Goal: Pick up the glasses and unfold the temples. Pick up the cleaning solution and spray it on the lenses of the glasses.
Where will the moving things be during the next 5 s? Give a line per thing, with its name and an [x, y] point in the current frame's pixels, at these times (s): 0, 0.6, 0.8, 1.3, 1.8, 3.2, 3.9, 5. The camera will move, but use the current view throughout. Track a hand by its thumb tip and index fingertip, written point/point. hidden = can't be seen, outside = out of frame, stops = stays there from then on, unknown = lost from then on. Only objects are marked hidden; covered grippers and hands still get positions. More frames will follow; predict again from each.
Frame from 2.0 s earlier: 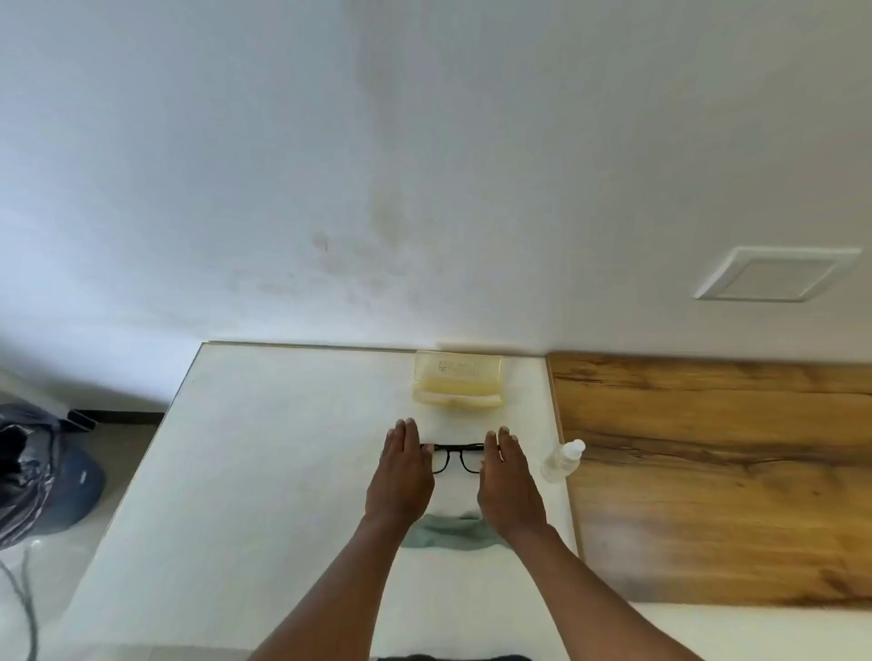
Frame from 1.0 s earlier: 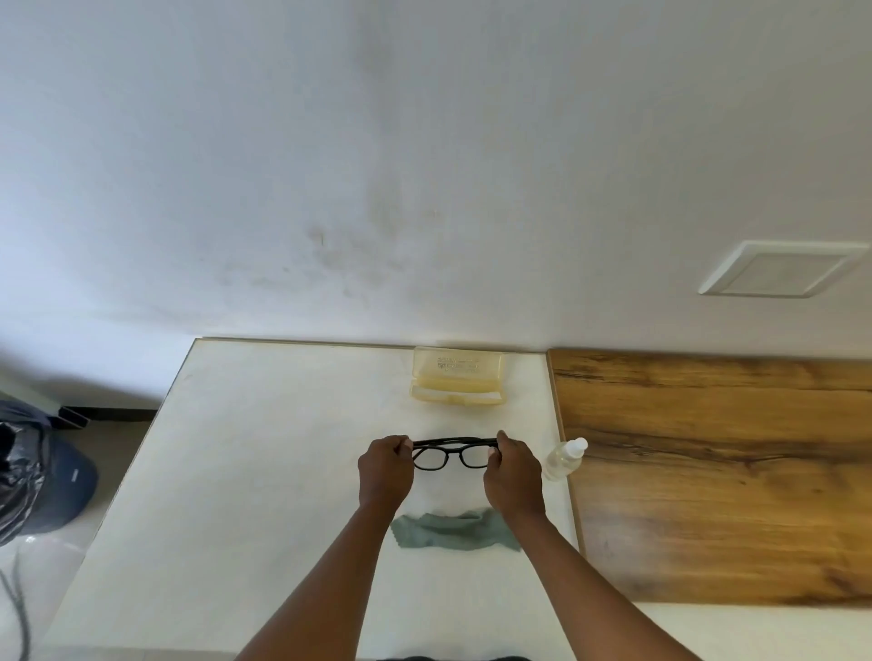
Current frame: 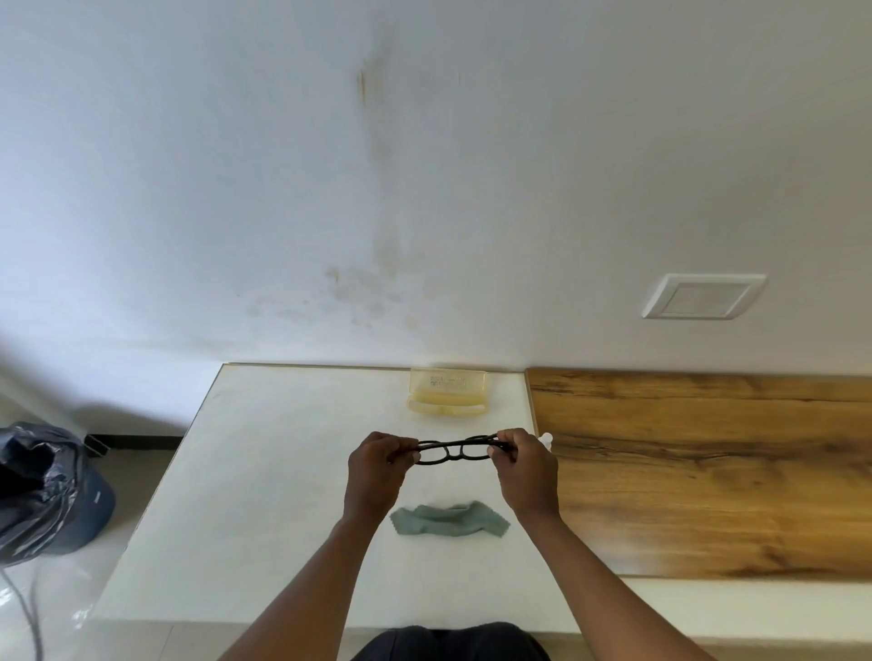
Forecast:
black-framed glasses: [454, 450] [451, 446] [450, 447] [451, 452] [449, 453] [454, 433] [455, 424] [468, 420]
small clear spray bottle: [546, 443] [546, 443] [546, 443] [546, 443] [546, 443] hidden [540, 452] [478, 462]
left hand: [413, 453]/[416, 443] [407, 433]/[411, 428] [400, 424]/[403, 423] [404, 435]/[404, 432] [399, 436]/[403, 436] [408, 433]/[413, 426] [409, 426]/[414, 418] [425, 426]/[427, 419]
right hand: [494, 446]/[497, 436] [491, 445]/[495, 447] [490, 447]/[494, 450] [485, 447]/[484, 443] [497, 424]/[496, 428] [526, 427]/[524, 448] [525, 454]/[550, 445] [460, 474]/[473, 432]

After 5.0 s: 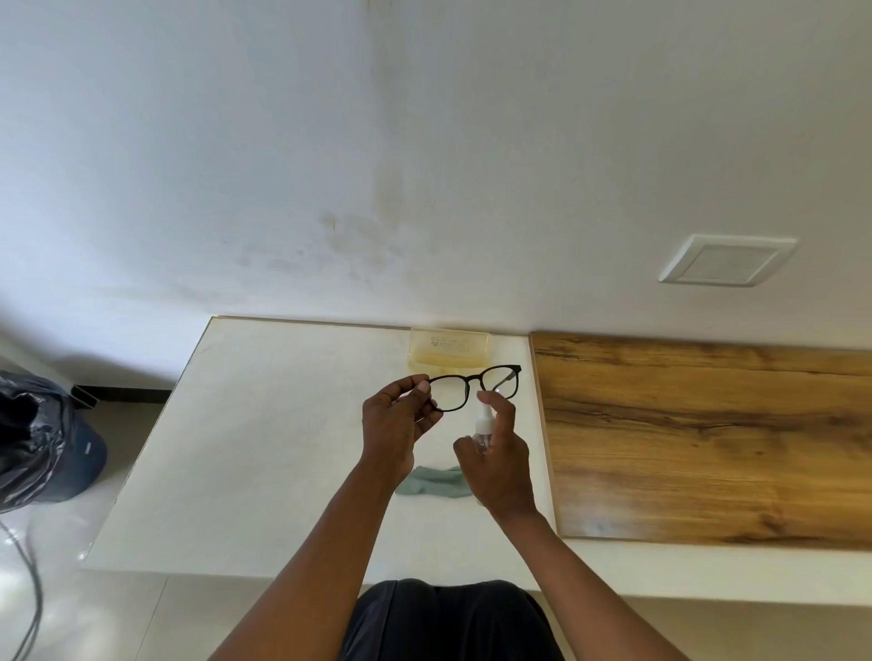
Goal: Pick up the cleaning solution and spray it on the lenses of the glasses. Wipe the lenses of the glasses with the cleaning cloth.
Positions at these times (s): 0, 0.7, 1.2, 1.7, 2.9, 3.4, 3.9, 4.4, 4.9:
small clear spray bottle: [484, 427] [464, 424] [509, 417] [530, 417] [542, 428] stops
green cleaning cloth: [439, 482] [439, 482] [439, 482] [439, 482] [439, 482] [439, 482] [444, 478] [443, 472] [465, 430]
right hand: [463, 438]/[478, 396] [448, 434]/[457, 393] [499, 427]/[510, 383] [517, 425]/[537, 387] [530, 439]/[555, 412] [487, 463]/[489, 455] [497, 474]/[496, 473] [486, 465]/[490, 465] [482, 389]/[476, 397]

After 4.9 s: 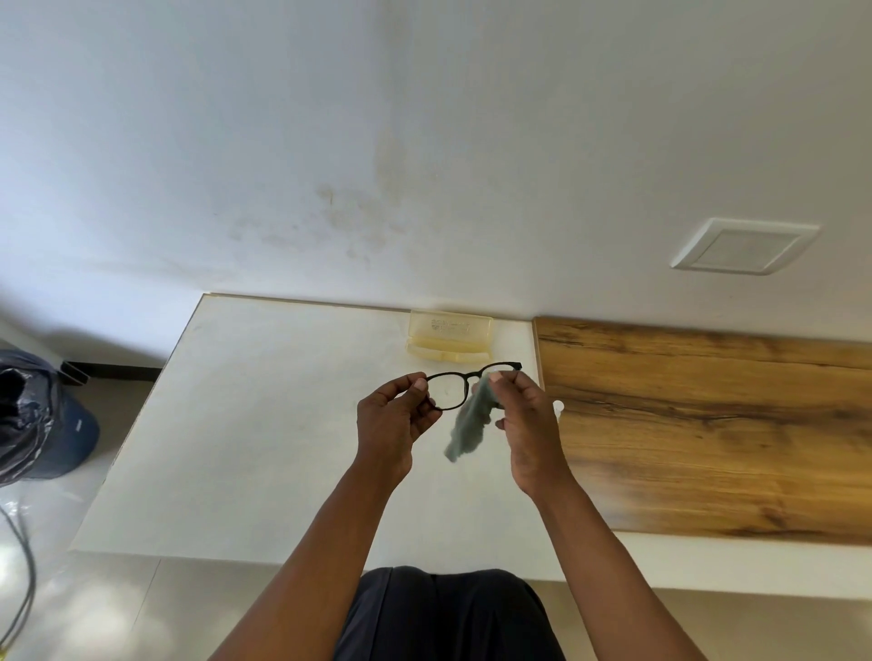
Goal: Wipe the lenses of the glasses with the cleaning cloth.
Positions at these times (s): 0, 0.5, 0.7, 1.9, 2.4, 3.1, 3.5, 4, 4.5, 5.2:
green cleaning cloth: [470, 420] [447, 419] [446, 434] [442, 422] [446, 440] [446, 443] [452, 387] [442, 438] [437, 394] [461, 430]
right hand: [487, 376]/[479, 385] [456, 425]/[447, 396] [467, 438]/[463, 396] [458, 423]/[448, 382] [473, 446]/[469, 396] [474, 451]/[462, 402] [465, 429]/[453, 384] [464, 456]/[454, 404] [454, 433]/[438, 392] [492, 439]/[479, 391]

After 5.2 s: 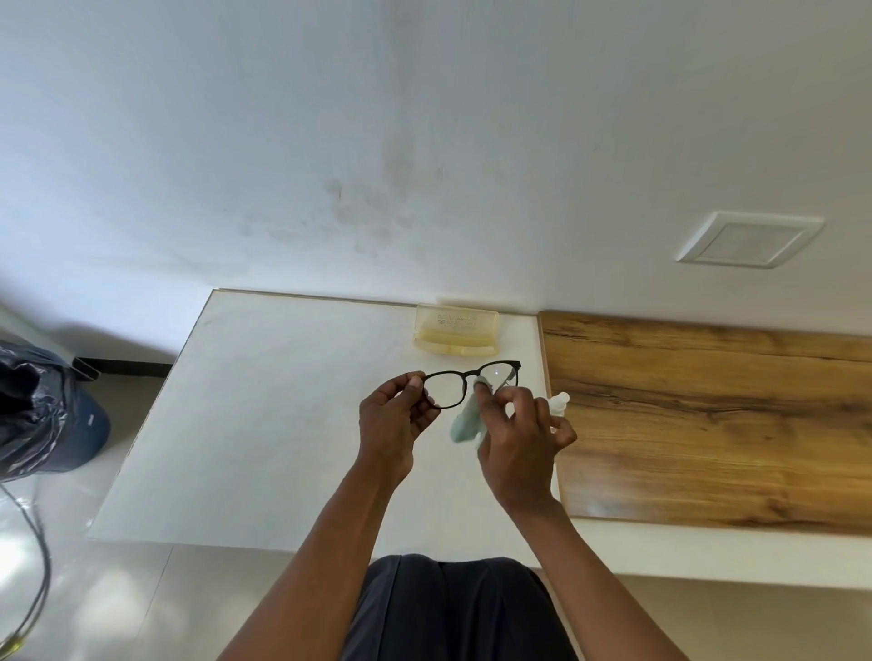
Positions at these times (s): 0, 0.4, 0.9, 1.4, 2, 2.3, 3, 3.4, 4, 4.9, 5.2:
green cleaning cloth: [469, 418] [501, 422] [495, 408] [491, 402] [492, 432] [499, 385] [496, 394] [494, 400] [497, 381] [499, 383] [492, 399]
right hand: [499, 429]/[486, 381] [528, 430]/[518, 385] [508, 449]/[497, 397] [514, 433]/[501, 381] [518, 446]/[509, 391] [503, 435]/[486, 386] [513, 436]/[497, 386] [513, 449]/[485, 405] [509, 426]/[488, 382] [501, 428]/[483, 384] [510, 438]/[486, 399]

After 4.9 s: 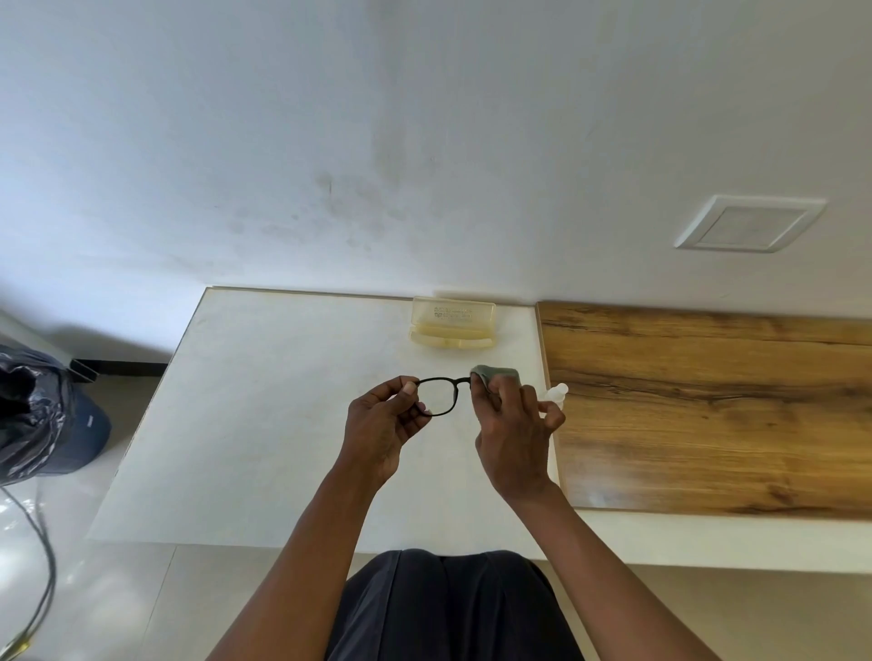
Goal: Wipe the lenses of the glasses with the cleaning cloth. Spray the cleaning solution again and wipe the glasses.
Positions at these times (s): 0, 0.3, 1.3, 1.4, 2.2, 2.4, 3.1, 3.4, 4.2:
black-framed glasses: [463, 384] [457, 382] [430, 380] [430, 382] [455, 405] [456, 415] [441, 427] [470, 411] [481, 403]
green cleaning cloth: [495, 376] [487, 392] [480, 455] [472, 463] [466, 456] stops
left hand: [414, 386]/[420, 382] [408, 386]/[414, 382] [383, 383]/[386, 377] [381, 385]/[385, 380] [405, 406]/[407, 398] [403, 416]/[406, 404] [395, 424]/[405, 408] [414, 411]/[420, 406] [444, 397]/[446, 373]
right hand: [499, 421]/[480, 377] [507, 431]/[483, 392] [495, 447]/[482, 417] [485, 448]/[474, 431] [520, 374]/[507, 387] [514, 373]/[507, 378] [506, 345]/[504, 344] [485, 343]/[483, 349] [460, 358]/[458, 360]

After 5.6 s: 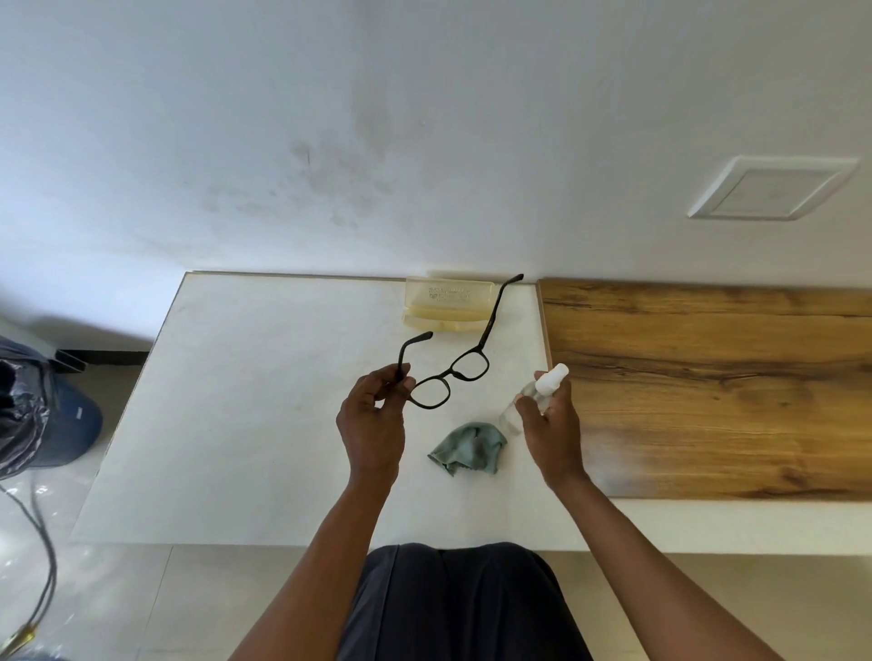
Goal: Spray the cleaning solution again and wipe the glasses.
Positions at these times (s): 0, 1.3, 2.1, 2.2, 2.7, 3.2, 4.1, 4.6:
black-framed glasses: [450, 375] [468, 369] [461, 363] [460, 365] [457, 370] [453, 372] stops
small clear spray bottle: [537, 395] [481, 407] [543, 387] [551, 387] [557, 395] stops
right hand: [517, 396]/[532, 375] [467, 418]/[473, 370] [526, 406]/[545, 353] [533, 410]/[549, 354] [538, 409]/[564, 375] [539, 409]/[565, 373] [455, 454]/[480, 447] [473, 440]/[478, 441]

